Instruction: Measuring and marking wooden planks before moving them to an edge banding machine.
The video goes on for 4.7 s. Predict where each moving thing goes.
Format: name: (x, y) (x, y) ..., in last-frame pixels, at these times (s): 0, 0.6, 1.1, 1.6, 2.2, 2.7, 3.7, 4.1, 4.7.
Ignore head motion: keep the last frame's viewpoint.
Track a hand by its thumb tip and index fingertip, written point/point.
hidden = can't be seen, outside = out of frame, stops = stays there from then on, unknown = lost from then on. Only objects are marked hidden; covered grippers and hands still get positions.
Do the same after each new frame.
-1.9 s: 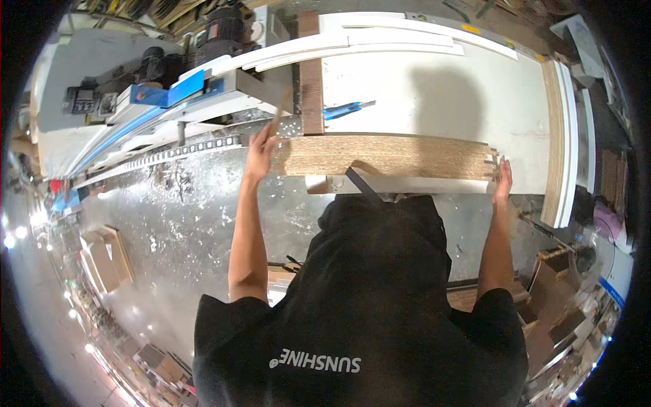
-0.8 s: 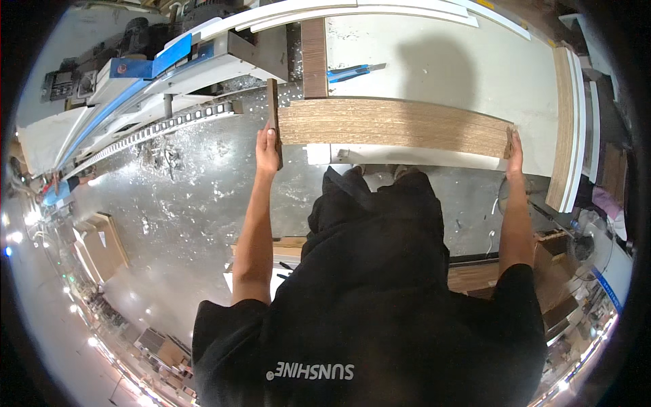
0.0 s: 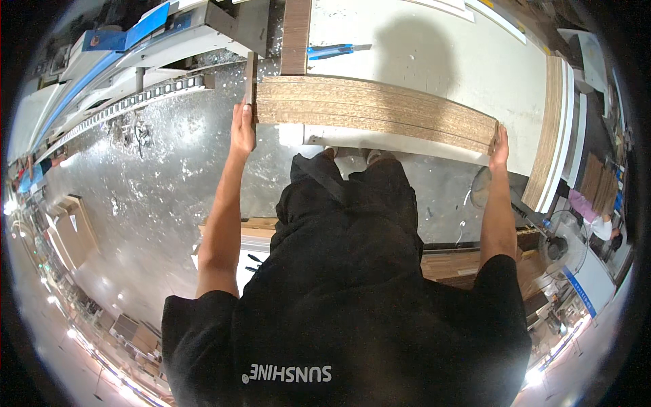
bundle of white-faced chipboard planks: (381, 107) (379, 107) (373, 107) (371, 108) (368, 108) (355, 102) (353, 103) (351, 102) (347, 102)
dark brown wooden block: (250, 98) (252, 100) (255, 98) (255, 100) (259, 97) (262, 99) (260, 95) (262, 91) (268, 95)
left hand: (247, 104)/(249, 94) (245, 104)/(249, 99) (250, 101)/(254, 95) (249, 100)/(255, 96) (253, 92)/(259, 87) (255, 95)/(261, 90) (257, 93)/(260, 81) (257, 91)/(262, 81) (260, 91)/(277, 99)
right hand: (504, 126)/(499, 125) (503, 125)/(496, 122) (374, 111)/(396, 67) (311, 128)/(318, 78) (313, 127)/(317, 77) (297, 134)/(301, 74) (295, 129)/(295, 77) stops

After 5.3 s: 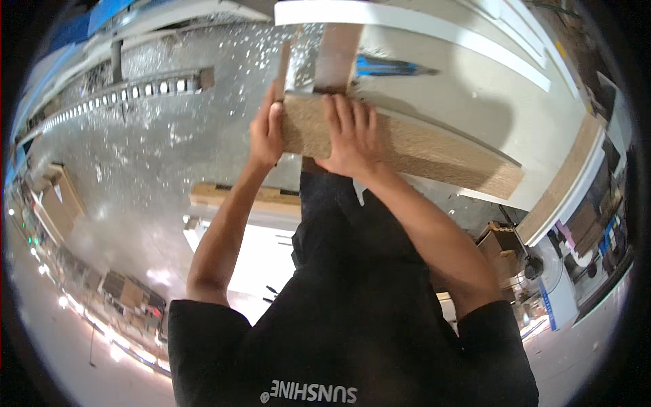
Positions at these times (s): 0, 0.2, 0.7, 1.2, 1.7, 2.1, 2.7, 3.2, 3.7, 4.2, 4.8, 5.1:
bundle of white-faced chipboard planks: (407, 144) (427, 150) (410, 143) (388, 144) (375, 143) (375, 140) (375, 143) (370, 141) (372, 143) (373, 138) (403, 141) (427, 145)
dark brown wooden block: (281, 90) (346, 52) (424, 98) stops
blue utility knife: (390, 67) (390, 67) (409, 64) (257, 107) (293, 152) (294, 147) (298, 120) (299, 108) (296, 123) (297, 107) (248, 95) (380, 72)
left hand: (276, 104)/(275, 85) (337, 78)/(324, 46) (394, 65)/(397, 45) (246, 104)/(257, 86) (286, 159)/(293, 145) (286, 153)/(294, 140) (290, 125)/(300, 112) (290, 115)/(300, 103) (288, 127)/(299, 115) (290, 110)/(301, 98) (257, 102)/(259, 93) (380, 82)/(377, 56)
right hand: (320, 155)/(329, 96) (320, 152)/(330, 96) (315, 152)/(322, 98) (328, 146)/(338, 89) (332, 142)/(342, 87) (333, 144)/(340, 87) (332, 145)/(337, 91) (330, 146)/(337, 91) (331, 147)/(338, 91) (331, 147)/(338, 91) (321, 145)/(341, 89) (311, 147)/(327, 109)

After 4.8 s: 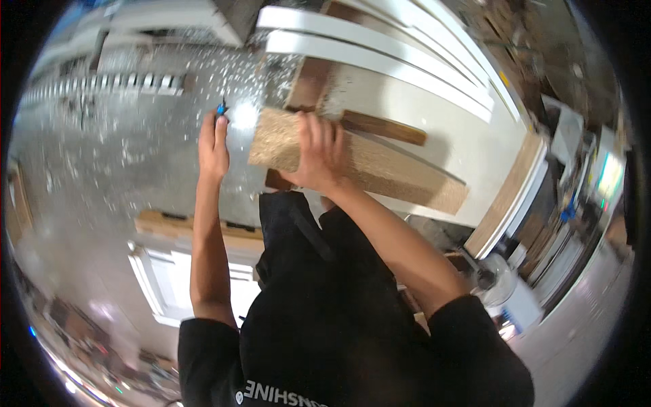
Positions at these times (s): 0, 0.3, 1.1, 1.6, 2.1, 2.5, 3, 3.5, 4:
bundle of white-faced chipboard planks: (361, 160) (379, 166) (398, 162) (475, 135) (492, 161) (463, 197) (471, 186) (471, 168) (477, 164)
blue utility knife: (221, 111) (343, 96) (359, 99) stops
left hand: (230, 117)/(231, 110) (346, 105)/(345, 84) (377, 179)/(421, 158) (487, 201)/(513, 164) (528, 191)/(528, 172) (491, 192)/(488, 181) (485, 203)/(478, 183) (444, 196)/(435, 184) (428, 197)/(424, 177)
right hand: (284, 165)/(309, 111) (275, 166)/(293, 131) (377, 249)/(376, 248) (396, 220)/(397, 198) (440, 255)/(441, 235) (433, 268)/(429, 258) (443, 258)/(436, 248) (458, 241)/(451, 232) (446, 236)/(451, 233)

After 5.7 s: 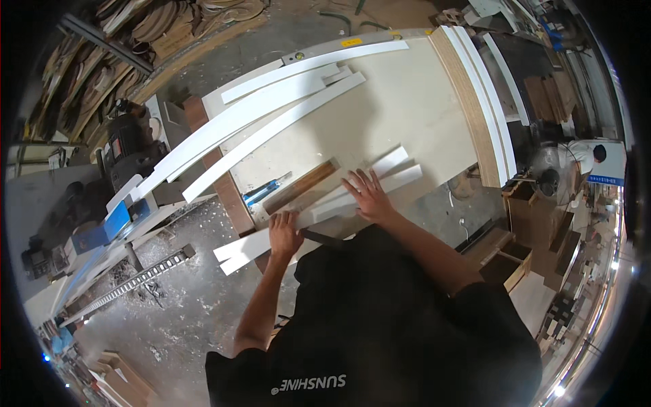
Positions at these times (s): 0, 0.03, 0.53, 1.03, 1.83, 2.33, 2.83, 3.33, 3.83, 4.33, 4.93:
bunch of white-faced chipboard strips: (323, 214) (321, 214) (309, 215) (320, 209) (316, 213) (308, 212) (322, 208) (322, 207) (337, 206) (326, 205) (327, 207)
left hand: (301, 226)/(294, 211) (300, 229)/(293, 214) (236, 144)/(217, 124) (259, 151)/(243, 138) (295, 238)/(285, 220) (186, 173)/(174, 155) (237, 130)/(229, 111) (248, 140)/(237, 123) (280, 186)/(273, 166) (310, 219)/(305, 208) (307, 219)/(291, 199)
right hand: (359, 207)/(350, 178) (356, 207)/(344, 181) (353, 203)/(346, 182) (391, 221)/(398, 205) (356, 195)/(344, 185) (354, 195)/(346, 186) (355, 193)/(345, 188) (352, 191)/(344, 186) (341, 225)/(332, 199) (364, 192)/(356, 179) (365, 196)/(359, 180)

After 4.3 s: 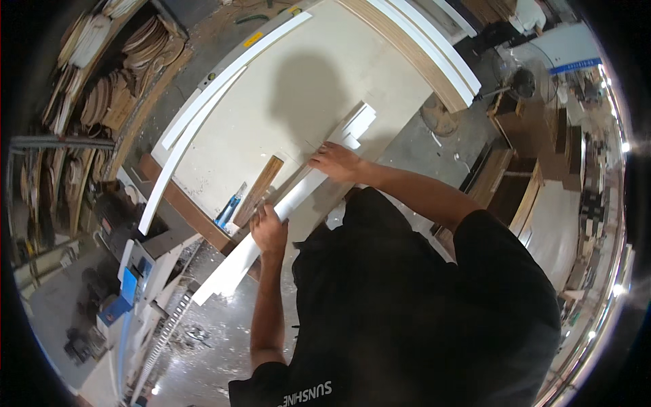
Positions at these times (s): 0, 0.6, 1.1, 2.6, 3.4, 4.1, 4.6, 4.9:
dark brown wooden block: (258, 190) (258, 190) (258, 190) (258, 190) (259, 189) (226, 273) (302, 357) (274, 337)
bunch of white-faced chipboard strips: (290, 198) (291, 199) (292, 190) (273, 212) (291, 211) (303, 201) (302, 196) (291, 210)
left hand: (282, 217)/(271, 209) (276, 219)/(260, 205) (263, 239)/(261, 221) (245, 286)/(237, 241) (261, 195)/(252, 182) (225, 275)/(229, 271) (302, 362)/(302, 359) (273, 336)/(281, 333)
right hand: (323, 171)/(310, 162) (325, 174)/(310, 162) (290, 220)/(277, 211) (290, 225)/(253, 207) (298, 226)/(271, 207) (380, 123)/(379, 116) (377, 124)/(374, 118) (368, 127)/(362, 121)

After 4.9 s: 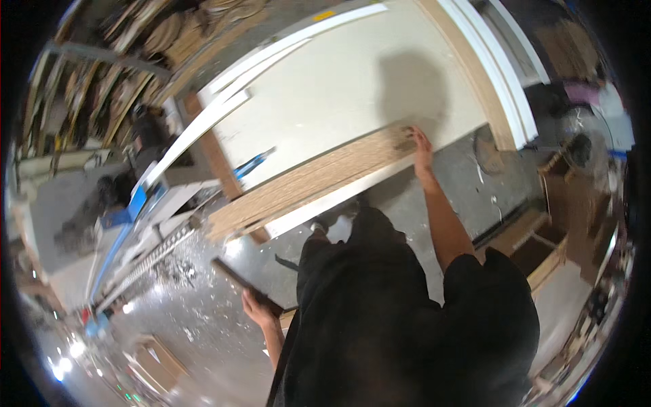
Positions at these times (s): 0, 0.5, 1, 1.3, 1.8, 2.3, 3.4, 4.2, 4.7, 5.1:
dark brown wooden block: (247, 287) (209, 238) (225, 220) (228, 218) (229, 218) (232, 215) (232, 216) (236, 215) (241, 210) (244, 207)
bunch of white-faced chipboard strips: (317, 181) (306, 179) (308, 178) (312, 179) (311, 180) (308, 183) (306, 185) (304, 186) (281, 193) (272, 196)
left hand: (247, 286)/(255, 287) (209, 240)/(209, 235) (223, 221)/(225, 215) (224, 223)/(229, 217) (225, 222)/(227, 217) (226, 220)/(229, 215) (224, 214)/(231, 202) (227, 213)/(236, 203) (233, 209)/(240, 202) (233, 204)/(248, 201)
right hand: (422, 135)/(419, 128) (432, 120)/(421, 116) (432, 122)/(426, 118) (431, 123)/(423, 118) (430, 120)/(434, 113) (264, 237)/(239, 201) (265, 218)/(250, 185) stops

